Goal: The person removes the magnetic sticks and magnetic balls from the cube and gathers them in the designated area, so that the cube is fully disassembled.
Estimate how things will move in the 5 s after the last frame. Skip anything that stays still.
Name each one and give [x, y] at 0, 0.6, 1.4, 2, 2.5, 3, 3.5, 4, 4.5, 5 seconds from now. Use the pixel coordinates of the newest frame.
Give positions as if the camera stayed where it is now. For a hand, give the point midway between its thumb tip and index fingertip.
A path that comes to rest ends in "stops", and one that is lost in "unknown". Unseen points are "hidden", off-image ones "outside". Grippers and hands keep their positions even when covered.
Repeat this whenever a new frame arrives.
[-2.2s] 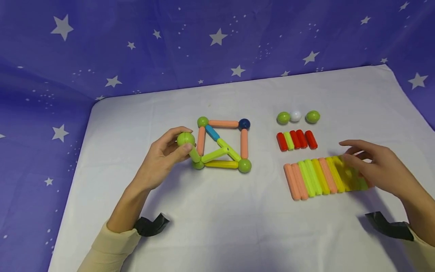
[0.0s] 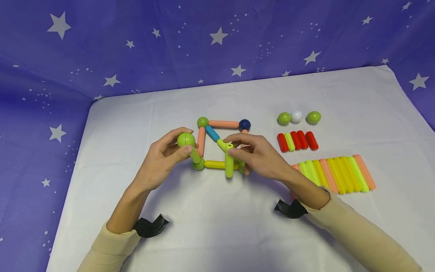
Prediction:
long lime-green magnetic stick: [230, 161] [250, 168] [285, 173] [327, 174] [378, 167] stops
left hand: [190, 140] [191, 141] [190, 141] [190, 142] [190, 143] [190, 143] [190, 143] [192, 147] [190, 148] [192, 151]
right hand: [225, 149] [242, 157] [275, 164] [316, 164] [365, 157] [368, 162] [367, 161] [362, 155] [317, 149] [237, 145]

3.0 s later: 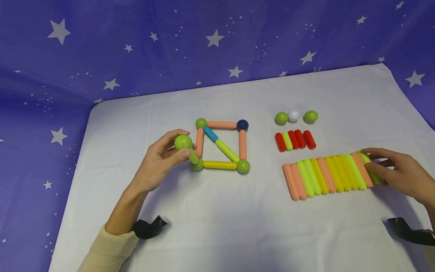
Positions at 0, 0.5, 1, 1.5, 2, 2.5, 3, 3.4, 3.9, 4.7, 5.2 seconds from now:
long lime-green magnetic stick: [370, 168] [370, 168] [361, 164] stops
green magnetic ball: [184, 143] [183, 143] [185, 144] [185, 144] [186, 143] [185, 143] [185, 143] [189, 130] [232, 129] [321, 121] [330, 118]
left hand: [187, 144] [187, 143] [190, 147] [188, 148] [190, 151] [192, 150] [191, 150] [191, 155] stops
right hand: [365, 159] [365, 159] [359, 153] [313, 148] [233, 144] [183, 141] [179, 146] [184, 131] [228, 127] [320, 118] [329, 114]

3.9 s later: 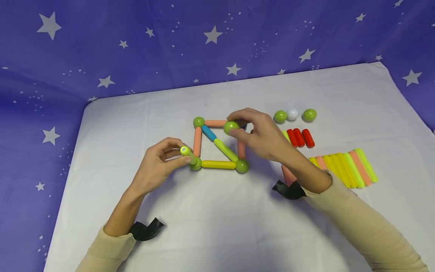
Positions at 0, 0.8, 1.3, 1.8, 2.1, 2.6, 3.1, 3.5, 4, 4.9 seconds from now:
green magnetic ball: [232, 128] [322, 120] [330, 117] [325, 115] stops
left hand: [187, 154] [189, 153] [189, 154] [193, 157] [194, 160] [197, 165] stops
right hand: [227, 126] [320, 117] [328, 113] [324, 110] [322, 110] [322, 110] [324, 110] [319, 108] [243, 141] [183, 156]

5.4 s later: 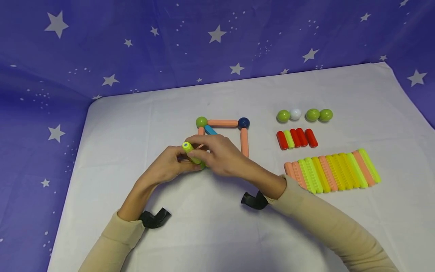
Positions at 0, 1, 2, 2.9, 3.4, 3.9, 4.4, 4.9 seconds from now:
long lime-green magnetic stick: [192, 153] [256, 163] [288, 180] [295, 188] stops
right hand: [185, 152] [251, 155] [278, 168] [269, 169] [243, 171] stops

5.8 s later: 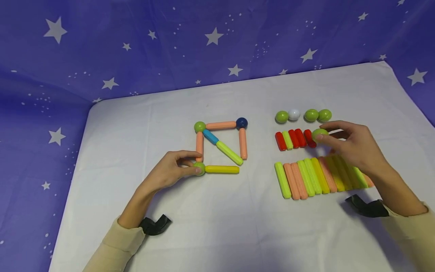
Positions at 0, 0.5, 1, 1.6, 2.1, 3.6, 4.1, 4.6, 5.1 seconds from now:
green magnetic ball: [320, 136] [342, 119] [339, 115] stops
long salmon-pink magnetic stick: [243, 144] [243, 144] [243, 144] [243, 144] [243, 144] [243, 145] [247, 147] [308, 157] [379, 158]
right hand: [317, 134] [341, 116] [339, 111] [341, 111] [328, 115] [239, 140] [241, 140] [303, 147] [378, 147]

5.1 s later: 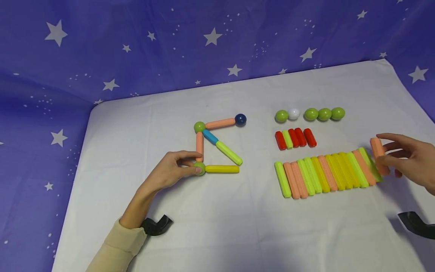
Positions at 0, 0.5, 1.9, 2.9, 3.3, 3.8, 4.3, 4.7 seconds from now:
long yellow magnetic stick: [222, 169] [222, 169] [220, 170] [254, 176] [273, 180] stops
right hand: [378, 145] [377, 152] [213, 170] [246, 171] [266, 174] [269, 170] [264, 171] [234, 153]

